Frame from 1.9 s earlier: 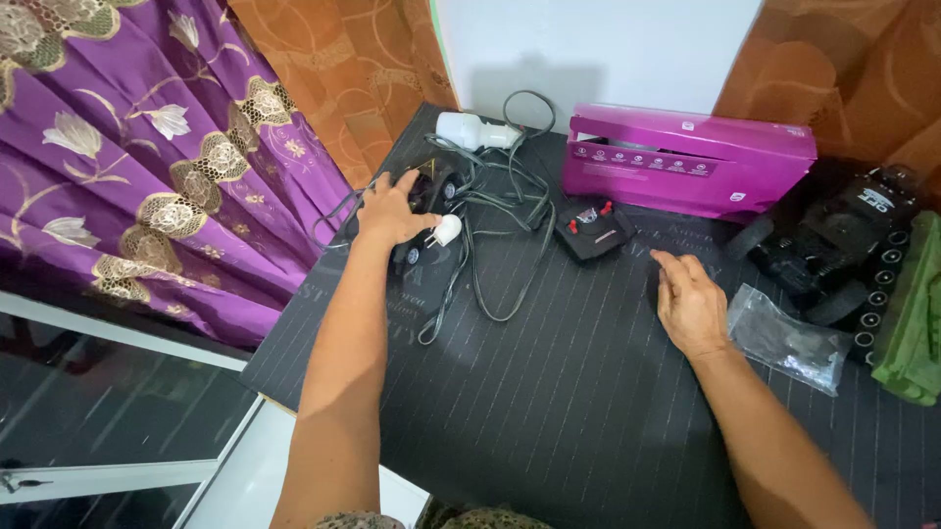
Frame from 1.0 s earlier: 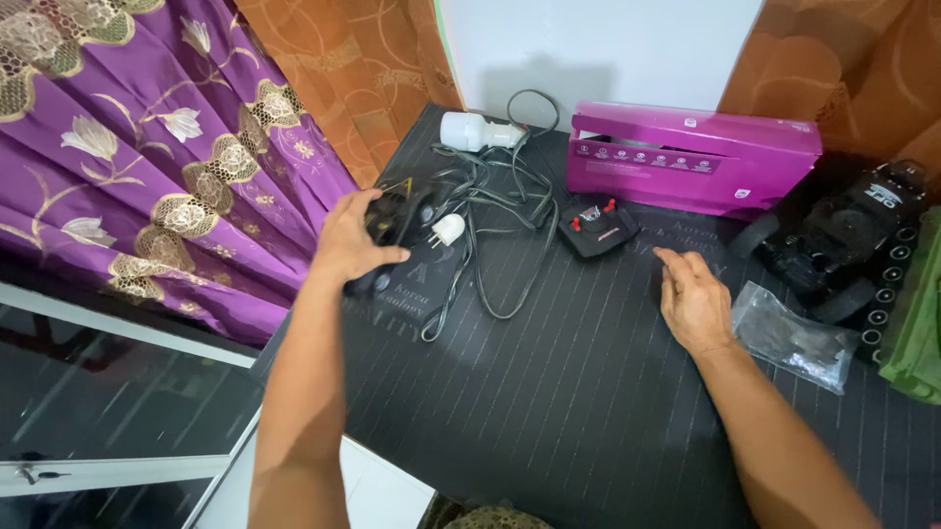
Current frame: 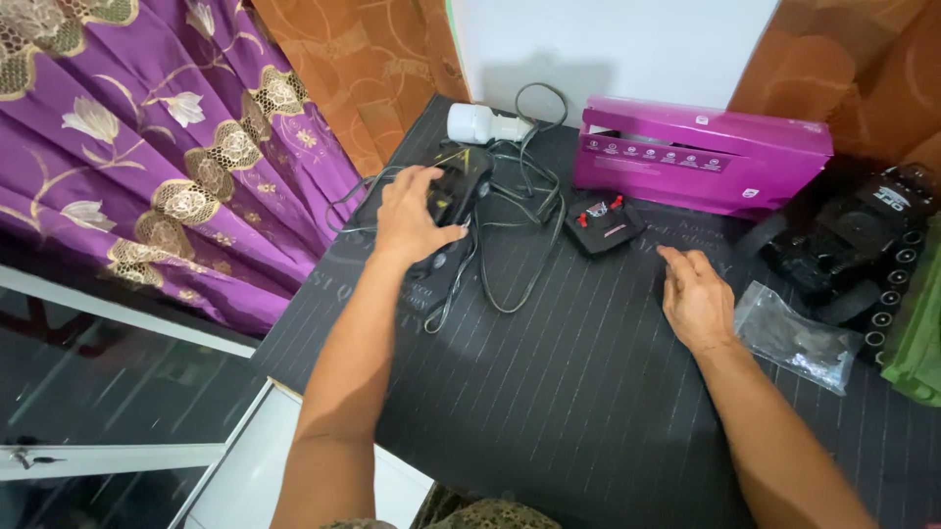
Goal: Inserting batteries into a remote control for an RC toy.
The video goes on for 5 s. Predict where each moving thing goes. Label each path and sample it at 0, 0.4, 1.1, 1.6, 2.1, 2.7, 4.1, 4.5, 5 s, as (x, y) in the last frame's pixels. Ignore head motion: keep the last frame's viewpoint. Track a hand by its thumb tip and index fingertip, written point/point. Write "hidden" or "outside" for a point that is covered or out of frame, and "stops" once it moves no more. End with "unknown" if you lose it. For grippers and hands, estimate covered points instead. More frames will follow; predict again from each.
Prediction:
black toy car with yellow stripes: (447, 198) (512, 198) (492, 218) (492, 218) (504, 204) (522, 171) (519, 198) stops
black remote with red joysticks: (603, 225) (603, 225) (603, 225) (603, 225) (603, 225) (603, 225) (599, 279) (581, 304) (578, 316)
left hand: (460, 237)/(438, 173) (528, 231)/(510, 174) (481, 195)/(446, 162) (434, 195)/(415, 176) (515, 241)/(482, 178) (529, 219)/(501, 157) (605, 316)/(612, 254) (597, 339)/(595, 277) (603, 354)/(591, 278)

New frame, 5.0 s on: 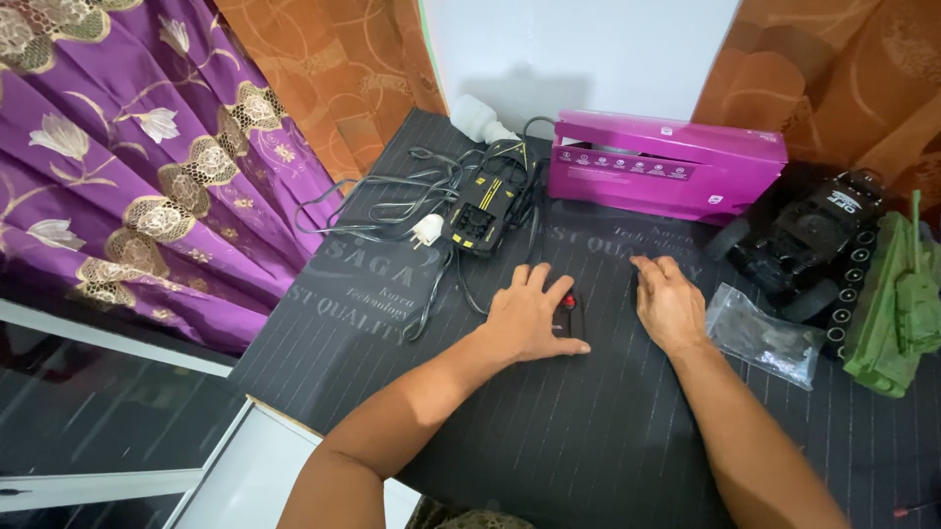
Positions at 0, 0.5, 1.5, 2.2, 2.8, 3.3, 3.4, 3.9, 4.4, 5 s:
black remote with red joysticks: (557, 317) (554, 321) (440, 198) (444, 188) (414, 194) (411, 204) (405, 199) (412, 211) (406, 201) (406, 201)
left hand: (583, 354)/(569, 280) (573, 357)/(571, 292) (442, 220)/(452, 185) (451, 211)/(447, 164) (433, 202)/(406, 169) (431, 225)/(407, 185) (426, 219)/(398, 175) (426, 204)/(410, 183) (526, 250)/(499, 186) (514, 269)/(506, 201)

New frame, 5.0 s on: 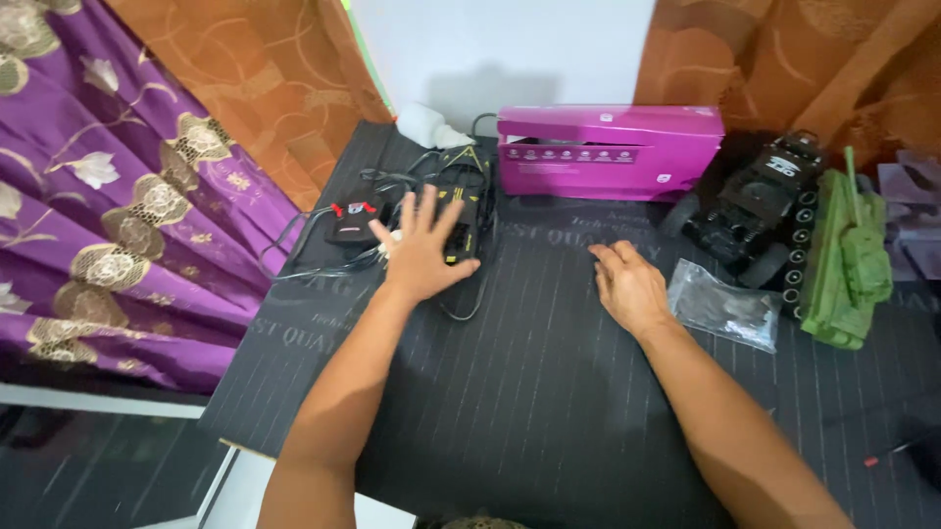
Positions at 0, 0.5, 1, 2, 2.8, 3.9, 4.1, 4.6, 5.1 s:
black remote with wire antenna and open battery bay: hidden outside outside outside hidden outside outside (687, 260) (570, 265)
white and red AA battery: hidden outside outside outside hidden outside outside (761, 381) (572, 277)
white and red AA battery: hidden outside outside outside hidden outside outside (760, 374) (585, 276)
left hand: (475, 269)/(457, 202) (403, 226)/(351, 200) (533, 244)/(505, 190) (560, 264)/(553, 222) (560, 265)/(552, 226) (562, 266)/(556, 227) (561, 263)/(559, 227) (552, 259)/(560, 229) (559, 267)/(566, 233)
right hand: (598, 267)/(592, 249) (594, 267)/(589, 250) (596, 271)/(590, 249) (629, 243)/(628, 220) outside outside outside (677, 283)/(660, 233) (577, 271)/(549, 210)

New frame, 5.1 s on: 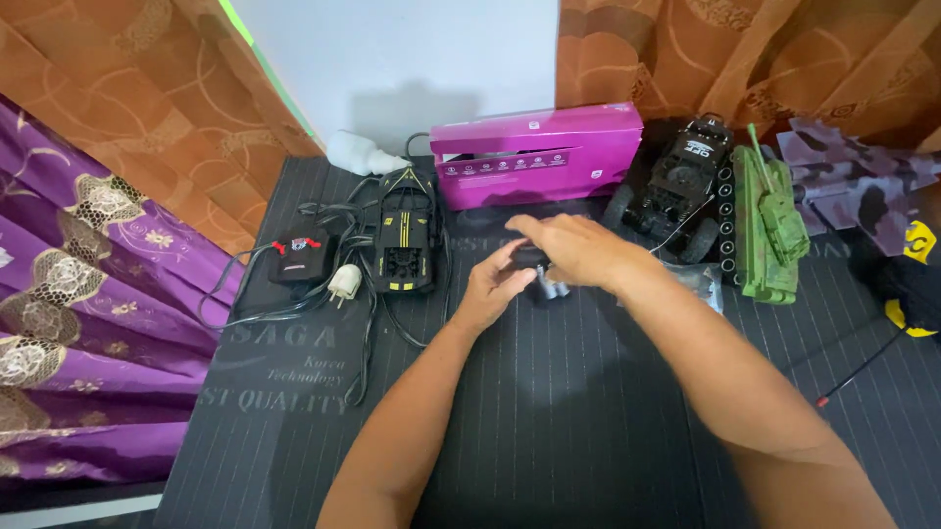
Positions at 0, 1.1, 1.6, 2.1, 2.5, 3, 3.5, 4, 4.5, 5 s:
black remote with wire antenna and open battery bay: (543, 273) (544, 293) (544, 252) (547, 246) (549, 248) (546, 247) (547, 254) (531, 267) (520, 256) (522, 250)
small black screwdriver: hidden hidden hidden hidden hidden (629, 242) (583, 262) (569, 273) (565, 266) (579, 260)
white and red AA battery: (547, 285) (546, 302) (540, 258) (547, 252) (549, 254) (547, 252) (547, 259) (533, 274) (519, 257) (521, 247)
white and red AA battery: (559, 282) (558, 297) (543, 246) (547, 240) (549, 242) (545, 241) (551, 248) (541, 265) (530, 255) (532, 250)
left hand: (529, 276)/(529, 241) (527, 288)/(523, 267) (515, 256)/(506, 238) (510, 256)/(516, 234) (510, 258)/(515, 232) (507, 255)/(512, 232) (518, 261)/(519, 236) (502, 252)/(509, 235) (510, 260)/(499, 227) (525, 281)/(499, 225)
right hand: (549, 278)/(513, 223) (598, 244)/(619, 213) (561, 273)/(568, 238) (582, 253)/(578, 229) (614, 245)/(597, 235) (640, 238)/(628, 237) (587, 264)/(584, 255) (569, 275)/(569, 267) (572, 274)/(571, 266) (580, 261)/(578, 254)

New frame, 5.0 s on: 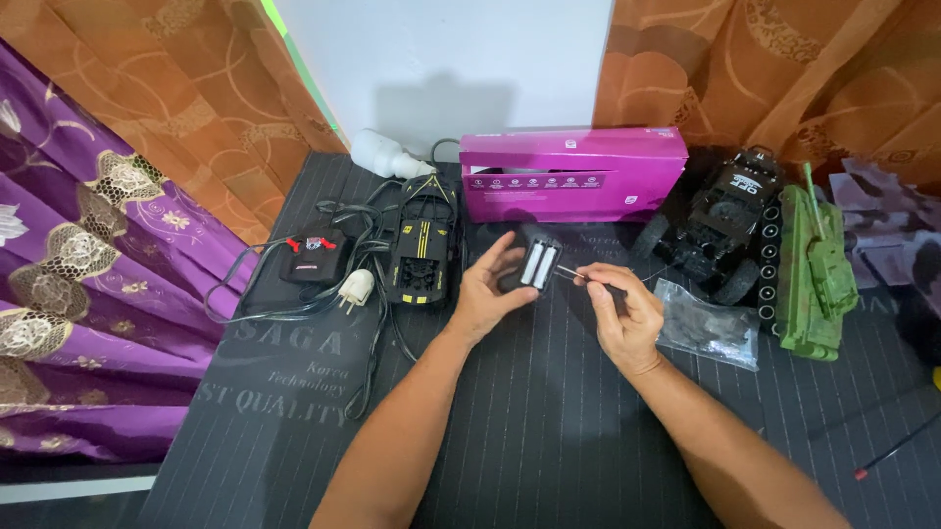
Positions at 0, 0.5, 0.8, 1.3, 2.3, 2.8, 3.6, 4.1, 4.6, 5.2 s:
small black screwdriver: (593, 281) (570, 298) (563, 303) (558, 304) (559, 296) hidden hidden (602, 265) (604, 266) (582, 278)
white and red AA battery: (532, 263) (541, 268) (542, 269) (542, 270) (532, 267) (549, 336) (565, 331) (575, 328) stops
white and red AA battery: (544, 267) (553, 271) (554, 273) (555, 273) (544, 261) (534, 264) (536, 284) (530, 277) (534, 281) (539, 290)
left hand: (534, 295)/(513, 235) (538, 302)/(531, 253) (541, 303)/(535, 257) (541, 302)/(535, 258) (524, 278)/(519, 256) (523, 277)/(511, 252) (520, 273)/(517, 241) (508, 266)/(506, 241) (513, 272)/(510, 244) (524, 277)/(522, 248)
right hand: (593, 282)/(592, 275) (565, 300)/(565, 289) (557, 304)/(558, 295) (551, 308)/(554, 298) (556, 310)/(559, 302) (533, 336)/(543, 314) (550, 317)/(553, 290) (597, 275)/(589, 254) (605, 267)/(601, 250) (579, 281)/(581, 265)

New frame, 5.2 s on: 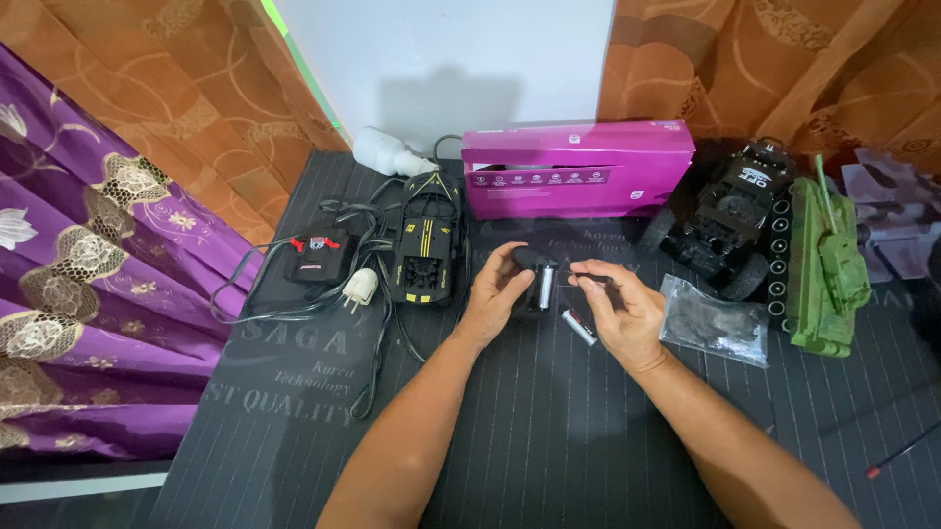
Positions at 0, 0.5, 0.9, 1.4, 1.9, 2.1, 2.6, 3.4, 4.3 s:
black remote with wire antenna and open battery bay: (535, 281) (537, 283) (535, 286) (534, 282) (533, 282) (532, 282) (531, 283) (510, 272) (553, 268)
small black screwdriver: (588, 276) (583, 279) (591, 263) (603, 265) (569, 293) (565, 304) (569, 308) (585, 293) (583, 317)
white and red AA battery: (545, 288) (548, 292) (544, 297) (545, 298) (545, 298) (542, 299) (543, 300) (571, 335) (571, 335)
left hand: (530, 275)/(528, 245) (535, 280)/(533, 250) (531, 278)/(534, 251) (543, 287)/(534, 249) (541, 289)/(534, 248) (540, 287)/(532, 249) (534, 277)/(535, 251) (500, 259)/(496, 242) (524, 277)/(509, 266)
right hand: (585, 279)/(587, 263) (577, 281)/(580, 268) (597, 262)/(597, 252) (605, 265)/(609, 252) (570, 297)/(557, 276) (554, 305)/(551, 282) (548, 307)/(555, 291) (569, 308)/(571, 288) (581, 276)/(587, 251)

